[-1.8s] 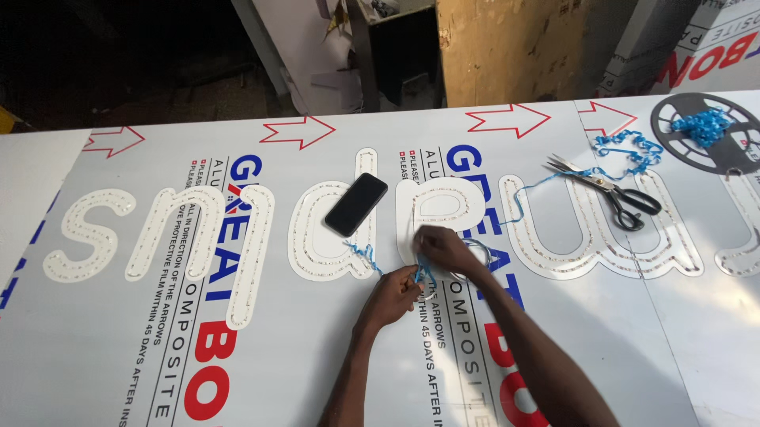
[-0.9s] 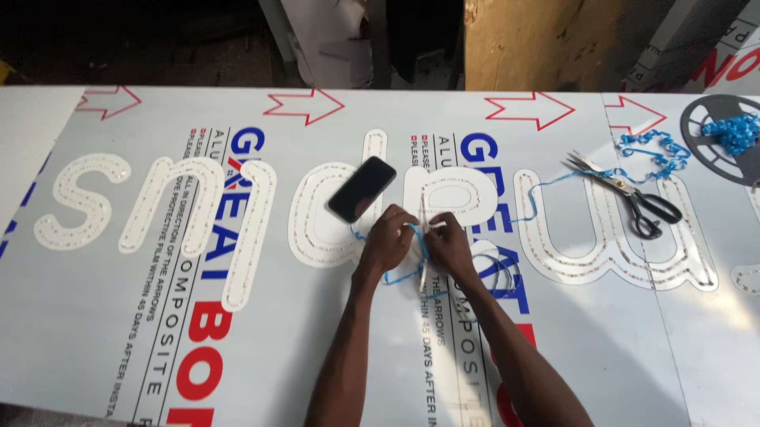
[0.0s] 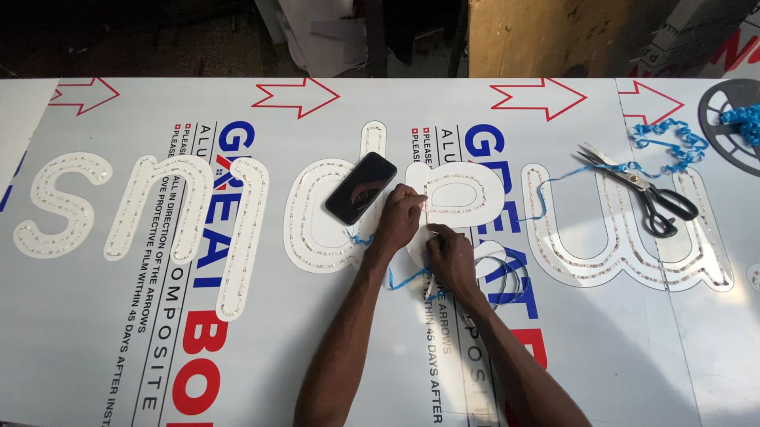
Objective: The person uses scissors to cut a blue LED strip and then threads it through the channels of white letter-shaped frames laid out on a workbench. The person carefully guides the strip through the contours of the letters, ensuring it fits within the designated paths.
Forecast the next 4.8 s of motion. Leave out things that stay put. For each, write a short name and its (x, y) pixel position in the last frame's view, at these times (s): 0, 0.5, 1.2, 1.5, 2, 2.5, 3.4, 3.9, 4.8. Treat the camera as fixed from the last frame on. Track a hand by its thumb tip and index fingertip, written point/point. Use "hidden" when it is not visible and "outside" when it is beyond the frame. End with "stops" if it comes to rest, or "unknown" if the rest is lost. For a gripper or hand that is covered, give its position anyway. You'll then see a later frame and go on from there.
right hand: (434, 238)/(426, 229) (433, 241)/(426, 224) (421, 245)/(417, 226) (419, 238)/(413, 219) (425, 238)/(419, 221) (424, 244)/(418, 226) (425, 243)/(419, 226) (423, 243)/(418, 227) (426, 259)/(426, 239)

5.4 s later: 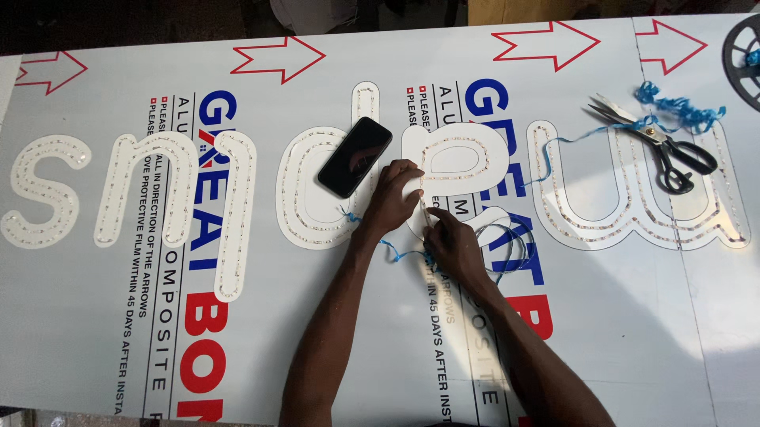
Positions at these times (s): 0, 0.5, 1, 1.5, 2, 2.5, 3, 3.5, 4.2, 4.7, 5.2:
white LED strip with coiled end: (496, 248) (498, 246) (551, 243) (552, 240) (551, 244) stops
blue peeled backing ribbon attached to the LED strip: (401, 254) (401, 254) (448, 256) (456, 307) stops
left hand: (420, 193)/(424, 176) (420, 199)/(422, 182) (420, 200)/(422, 186) (415, 203)/(416, 197) (416, 219)/(420, 203) (415, 212)/(421, 200) (416, 210)/(422, 190) (408, 198)/(423, 184) (408, 199)/(422, 185) (412, 204)/(423, 190) (417, 220)/(427, 202)
right hand: (428, 231)/(427, 212) (426, 233)/(424, 215) (525, 271)/(513, 261) (490, 228)/(488, 217) (434, 233)/(434, 211) (432, 230)/(436, 224) (434, 225)/(434, 212) (427, 221)/(429, 209) (426, 222)/(427, 211) (429, 238)/(430, 222) (438, 246)/(435, 230)

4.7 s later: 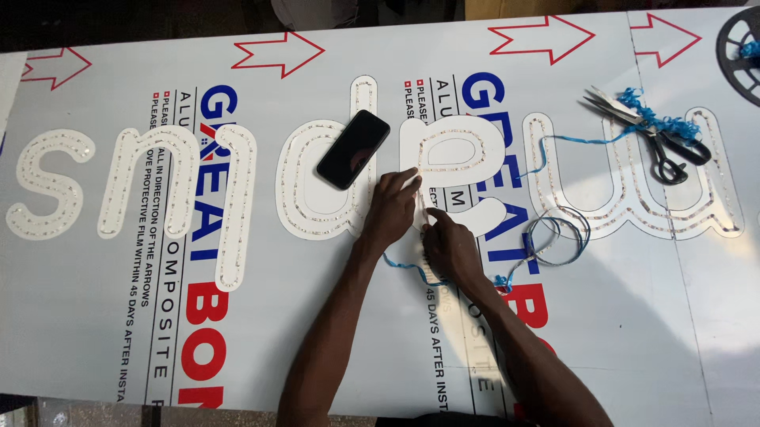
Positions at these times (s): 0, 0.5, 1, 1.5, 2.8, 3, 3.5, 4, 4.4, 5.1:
white LED strip with coiled end: (549, 238) (552, 237) (550, 238) (550, 236) (551, 233) (553, 233) (553, 233) (556, 230) (573, 219) (615, 213)
blue peeled backing ribbon attached to the LED strip: (435, 282) (435, 282) (435, 282) (435, 282) (435, 282) (435, 282) (435, 282) (435, 282) (524, 263) (507, 244)
left hand: (411, 195)/(422, 181) (416, 211)/(426, 193) (422, 225)/(424, 200) (427, 234)/(430, 211) (446, 243)/(439, 214) (452, 244)/(444, 214) (461, 245)/(451, 217) (470, 246)/(458, 217) stops
right hand: (428, 228)/(429, 213) (437, 237)/(434, 222) (456, 236)/(454, 236) (456, 231)/(460, 237) (473, 219)/(479, 222) (472, 220)/(478, 223) (472, 219)/(479, 222) (482, 219)/(480, 222) (559, 204)/(559, 207) (569, 180)/(568, 174)

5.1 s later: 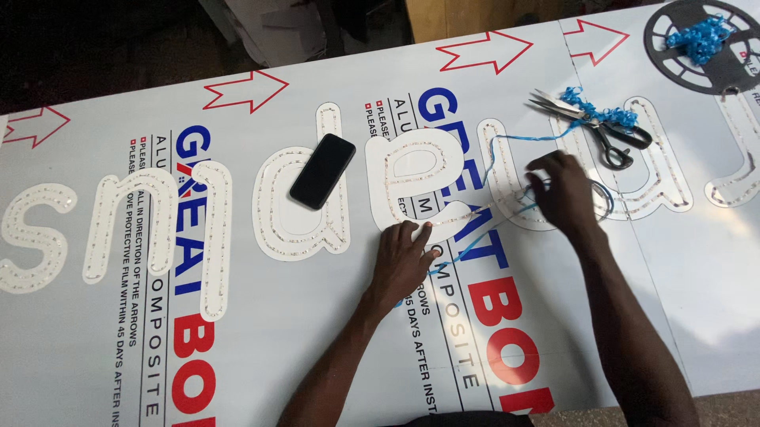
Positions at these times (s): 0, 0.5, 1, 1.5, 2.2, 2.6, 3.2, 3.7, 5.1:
left hand: (438, 249)/(429, 226) (436, 248)/(426, 218) (436, 220)/(436, 222) (431, 224)/(433, 224) (432, 225)/(428, 208) (426, 221)/(425, 205) (432, 221)/(426, 210) (453, 213)/(446, 203) (458, 206)/(455, 206)
right hand: (528, 176)/(525, 171) (472, 218)/(467, 208) (472, 218)/(469, 213) (471, 211)/(466, 208) (461, 207)/(462, 202) (462, 208)/(462, 202) (461, 207)/(460, 202) (465, 208)/(462, 201) (479, 206)/(468, 204)

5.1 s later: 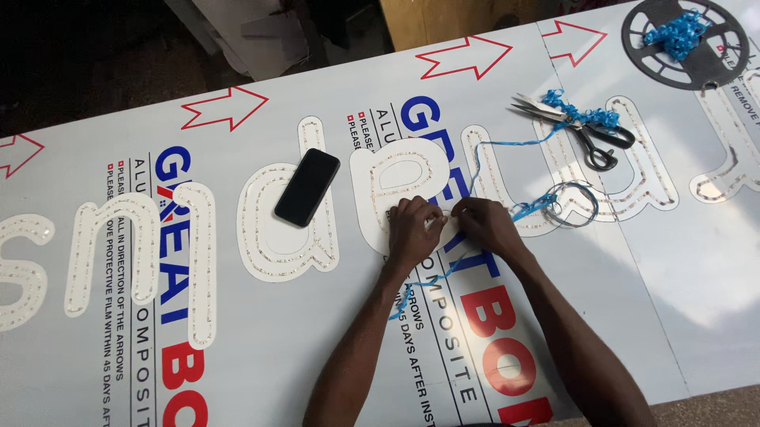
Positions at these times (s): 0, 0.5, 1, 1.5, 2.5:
right hand: (464, 217)/(454, 215) (455, 224)/(449, 218) (464, 234)/(453, 222) (472, 233)/(461, 222) (461, 219)/(460, 223)

